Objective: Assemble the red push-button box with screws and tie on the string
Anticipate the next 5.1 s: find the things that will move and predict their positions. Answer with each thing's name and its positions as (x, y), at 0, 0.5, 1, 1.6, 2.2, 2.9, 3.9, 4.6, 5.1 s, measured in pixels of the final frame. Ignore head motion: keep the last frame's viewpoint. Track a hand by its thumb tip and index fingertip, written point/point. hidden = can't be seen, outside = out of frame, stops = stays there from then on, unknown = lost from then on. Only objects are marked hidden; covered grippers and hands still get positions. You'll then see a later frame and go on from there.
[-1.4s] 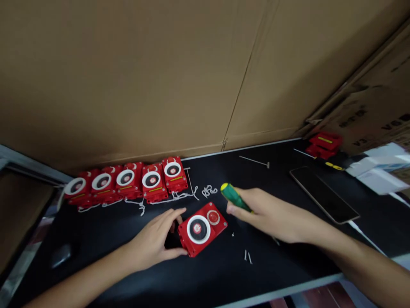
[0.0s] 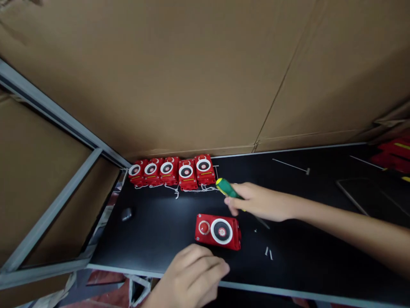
red push-button box: (218, 231) (220, 226) (220, 219) (223, 219) (226, 215) stops
green and yellow screwdriver: (240, 202) (298, 213) (294, 210) stops
long silver screw: (266, 251) (266, 251) (266, 251) (269, 239) (271, 227) (235, 203) stops
left hand: (214, 271)/(226, 267) (215, 240)/(220, 212) (217, 233)/(217, 206) (231, 235)/(233, 205) (231, 232)/(233, 206) (231, 236)/(231, 212) stops
right hand: (220, 201)/(229, 210) (285, 207)/(283, 195) (265, 258)/(261, 239) (271, 251)/(262, 247) (279, 232)/(271, 231) (235, 203)/(236, 207) (233, 205)/(236, 208) (230, 206)/(237, 208) (230, 203)/(240, 210)

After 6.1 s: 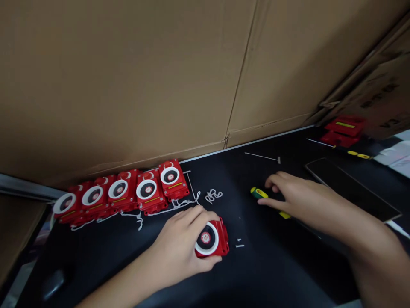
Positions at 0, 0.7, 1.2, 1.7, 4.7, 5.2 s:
red push-button box: (205, 238) (206, 239) (207, 237) (208, 238) (207, 230) (206, 229)
green and yellow screwdriver: (281, 210) (267, 191) (258, 216) (259, 213) hidden (232, 212)
left hand: (215, 260)/(219, 225) (217, 261)/(217, 226) (217, 259)/(218, 227) (219, 261)/(219, 227) (219, 247)/(216, 215) (217, 247)/(214, 213)
right hand: (259, 199)/(267, 192) (273, 179)/(263, 172) (261, 233)/(256, 199) (262, 226)/(257, 197) unknown

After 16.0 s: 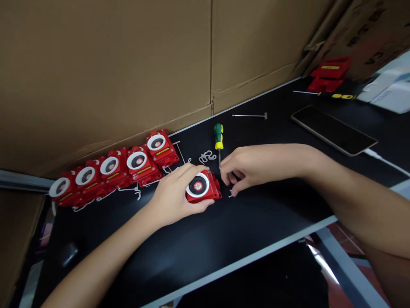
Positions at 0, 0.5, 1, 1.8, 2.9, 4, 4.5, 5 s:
red push-button box: (199, 187) (199, 188) (195, 186) (194, 179) stops
green and yellow screwdriver: (219, 144) (219, 144) (219, 144) (219, 144) (221, 143) (212, 143) (212, 162) (213, 155)
long silver screw: (231, 196) hidden hidden (210, 178) (211, 183) stops
left hand: (210, 200)/(208, 173) (211, 202)/(208, 176) (207, 199)/(205, 172) (206, 190)/(199, 166) (207, 188)/(199, 164) (207, 188)/(198, 165) (206, 187)/(199, 167) (206, 188)/(198, 169)
right hand: (232, 197)/(233, 191) (233, 201)/(234, 199) (233, 192)/(236, 197) (212, 187)/(214, 182) (215, 143)/(215, 139) (209, 160)/(199, 148) (210, 182)/(225, 164) (206, 179)/(204, 173)

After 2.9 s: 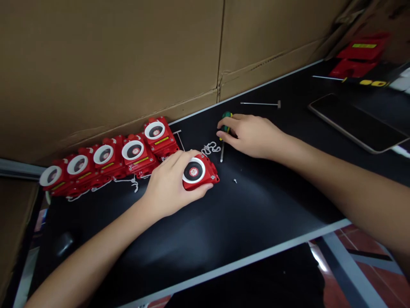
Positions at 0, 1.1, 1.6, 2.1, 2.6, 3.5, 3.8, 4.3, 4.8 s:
green and yellow screwdriver: (225, 134) (218, 132) (218, 156) (220, 147) (213, 150) (213, 158) (216, 155) (221, 147) (224, 156)
right hand: (219, 134)/(219, 130) (213, 153)/(202, 138) (214, 178)/(234, 158) (209, 175)/(207, 168) (211, 181)/(212, 166) (212, 190)/(208, 164) (213, 192)/(209, 162) (212, 184)/(211, 159) (224, 181)/(213, 172)

